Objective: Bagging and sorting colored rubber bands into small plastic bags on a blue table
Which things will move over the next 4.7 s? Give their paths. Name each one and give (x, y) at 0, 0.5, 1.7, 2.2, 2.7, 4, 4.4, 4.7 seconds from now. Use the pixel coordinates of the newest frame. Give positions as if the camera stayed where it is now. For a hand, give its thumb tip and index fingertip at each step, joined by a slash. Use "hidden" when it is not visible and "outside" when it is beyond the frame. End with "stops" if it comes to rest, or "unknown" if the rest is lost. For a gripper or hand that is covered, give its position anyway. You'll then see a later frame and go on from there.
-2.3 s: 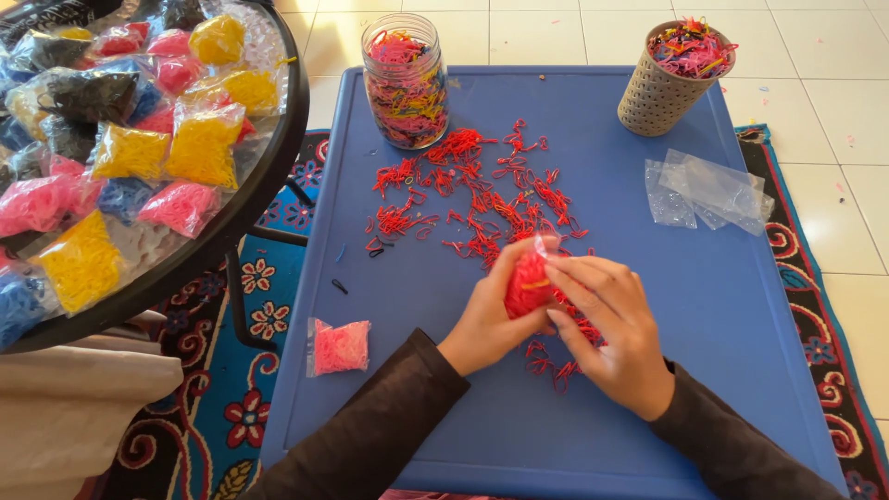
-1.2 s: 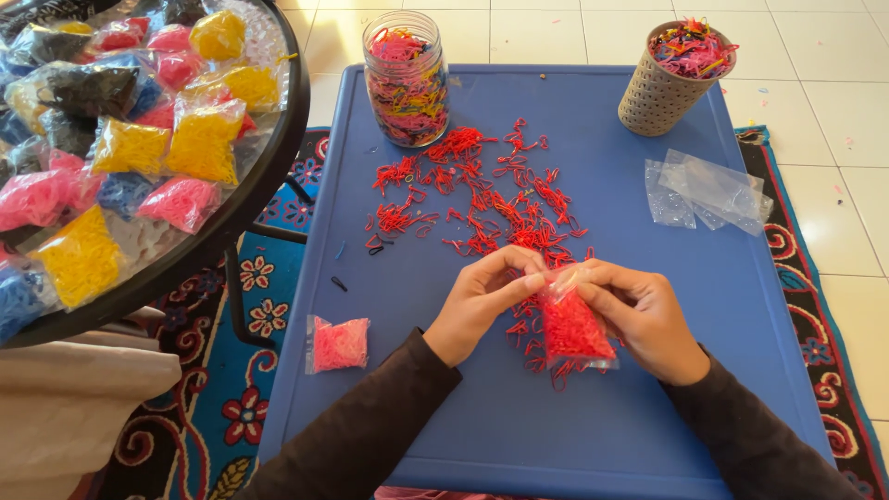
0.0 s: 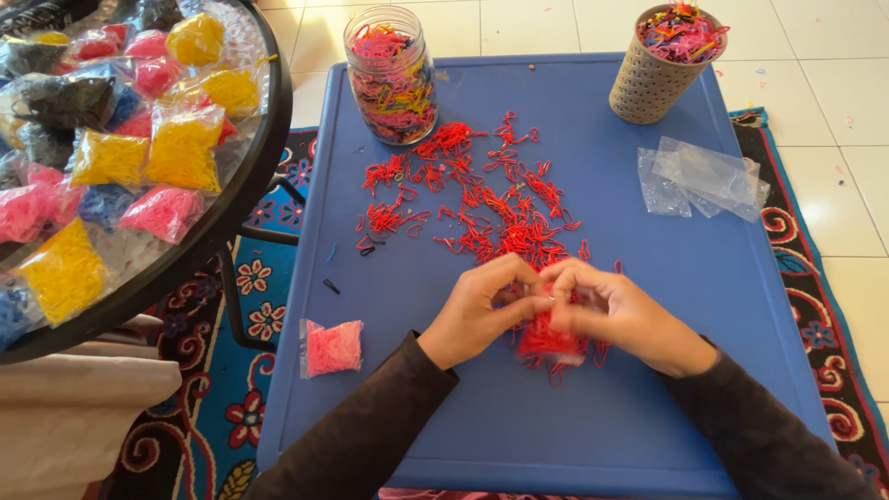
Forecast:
small bag of red rubber bands: (550, 335) (529, 338) (440, 327) (383, 349) stops
empty clear plastic bag: (663, 185) (663, 185) (663, 185) (663, 185) (659, 188) (568, 275) (569, 288) (516, 251)
left hand: (550, 302)/(544, 296) (541, 288)/(532, 307) (612, 400)/(620, 406) (585, 365)/(598, 369) (567, 327)/(578, 333) (559, 307)/(552, 251) (546, 293)/(537, 298) (496, 253)/(503, 265)
right hand: (547, 318)/(561, 320) (550, 317)/(542, 319) (451, 321)/(454, 300) (640, 193)/(619, 189) (653, 202)/(656, 204) (589, 255)/(585, 258) (584, 254)/(577, 255) (553, 375)/(579, 263)

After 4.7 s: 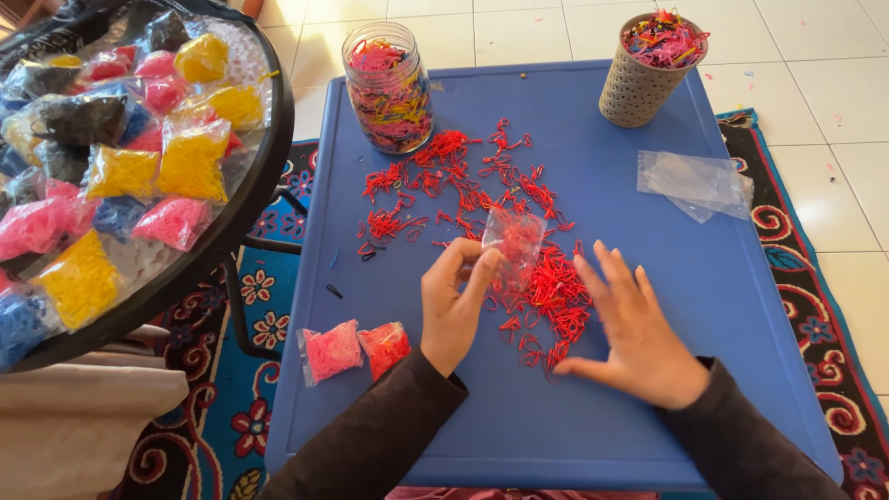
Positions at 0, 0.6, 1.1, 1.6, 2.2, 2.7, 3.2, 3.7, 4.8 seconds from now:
empty clear plastic bag: (511, 246) (473, 267) (484, 283) (446, 311) (449, 334) (406, 321) (424, 329) (420, 331) (467, 268)
pile of red rubber bands: (511, 236) (438, 206) (438, 198) (409, 206) (397, 197) (383, 194) (381, 191) (382, 197) (397, 192)
left hand: (495, 252)/(501, 263) (497, 259)/(495, 264) (523, 279)/(520, 283) (526, 284)/(525, 287) (542, 305)/(536, 305) (533, 294)/(529, 294) (538, 295)/(534, 297) (532, 288)/(528, 290) (496, 259)/(496, 267)
right hand: (553, 371)/(575, 260) (457, 250)/(455, 170) (502, 166)/(525, 118) (420, 150)/(420, 131) (404, 290)/(416, 186) (387, 293)/(397, 192) (360, 224)/(403, 135) (387, 176)/(401, 151) (530, 135)/(460, 175)

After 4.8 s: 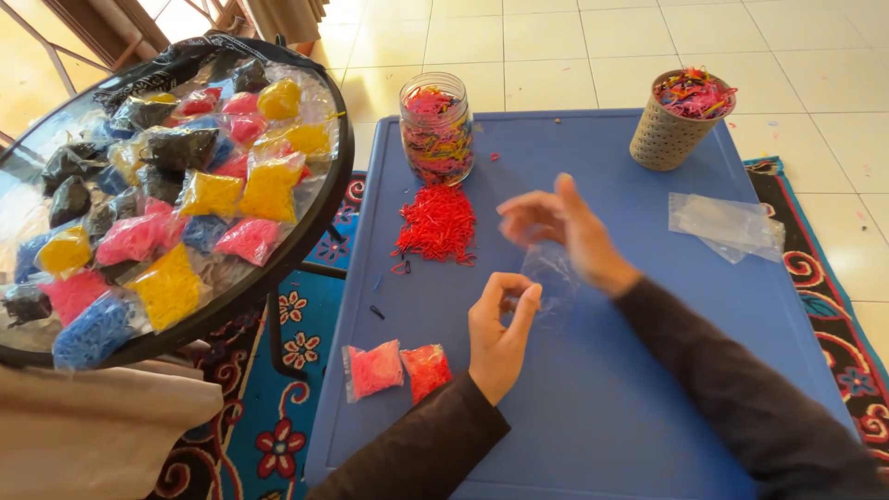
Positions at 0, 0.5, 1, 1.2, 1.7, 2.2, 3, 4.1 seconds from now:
empty clear plastic bag: (550, 279) (663, 223) (708, 238) stops
beige perforated cup: (676, 122) (676, 122) (676, 122) (675, 121) (602, 226) (597, 239) stops
bunch of multicolored rubber bands: (693, 94) (693, 94) (693, 94) (691, 95) (584, 245) (568, 306) (573, 323) (566, 327)
left hand: (534, 287)/(533, 294) (561, 314)/(552, 274) (536, 288)/(543, 272) (534, 285)/(541, 271) (515, 269)/(521, 245) (545, 274)/(547, 247) (569, 296)/(570, 282) (556, 300)/(559, 304)
right hand: (568, 175)/(500, 208) (676, 218)/(677, 205) (653, 135)/(771, 78) (647, 127)/(738, 80) (591, 256)/(623, 187) (588, 269)/(586, 241) (596, 279)/(581, 273) (588, 274)/(570, 272)

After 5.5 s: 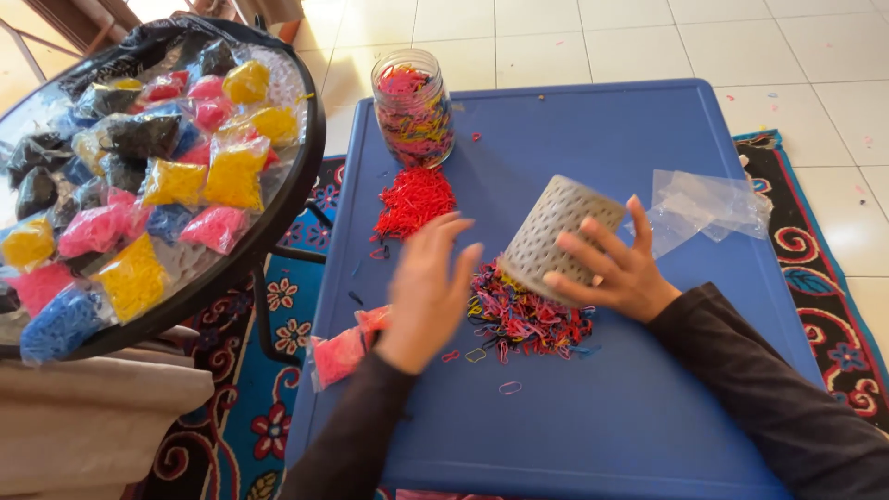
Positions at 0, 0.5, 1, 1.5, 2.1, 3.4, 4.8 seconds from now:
beige perforated cup: (561, 240) (570, 217) (563, 236) (571, 203) (551, 225) (553, 235) (596, 165)
bunch of multicolored rubber bands: (528, 314) (544, 313) (541, 333) (543, 311) (543, 325) (552, 331) (554, 328)
left hand: (475, 246)/(470, 222) (541, 275)/(515, 223) (492, 278)/(517, 231) (527, 268)/(528, 242) (533, 263)/(526, 250) (539, 282)/(527, 276) (543, 276)/(544, 232)
right hand: (573, 262)/(538, 280) (560, 252)/(555, 237) (563, 261)/(538, 284) (563, 243)/(572, 224) (540, 278)/(552, 236) (541, 279)/(566, 209) (603, 183)/(640, 166)

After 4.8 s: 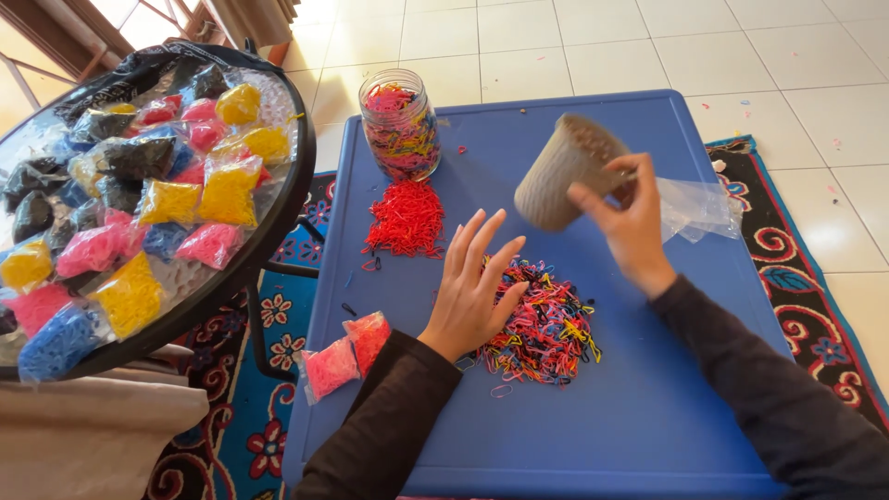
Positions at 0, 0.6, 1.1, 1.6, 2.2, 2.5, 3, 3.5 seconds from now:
beige perforated cup: (569, 172) (670, 102) (654, 101) stops
bunch of multicolored rubber bands: (536, 328) (536, 328) (536, 322) (533, 302) (523, 287) (532, 301) (523, 313) (537, 317)
left hand: (524, 279)/(523, 237) (522, 279)/(521, 257) (528, 363)/(530, 274) (502, 314)/(514, 276) (479, 280)/(496, 249) (481, 275)/(490, 263) (501, 280)/(504, 277) (522, 295)/(511, 259)
right hand: (578, 189)/(612, 171) (649, 107)/(691, 100) (561, 268)/(566, 243) (544, 311)/(531, 278) (495, 361)/(480, 344) (451, 397)/(429, 354) (544, 288)/(551, 300) (557, 258)/(537, 269)

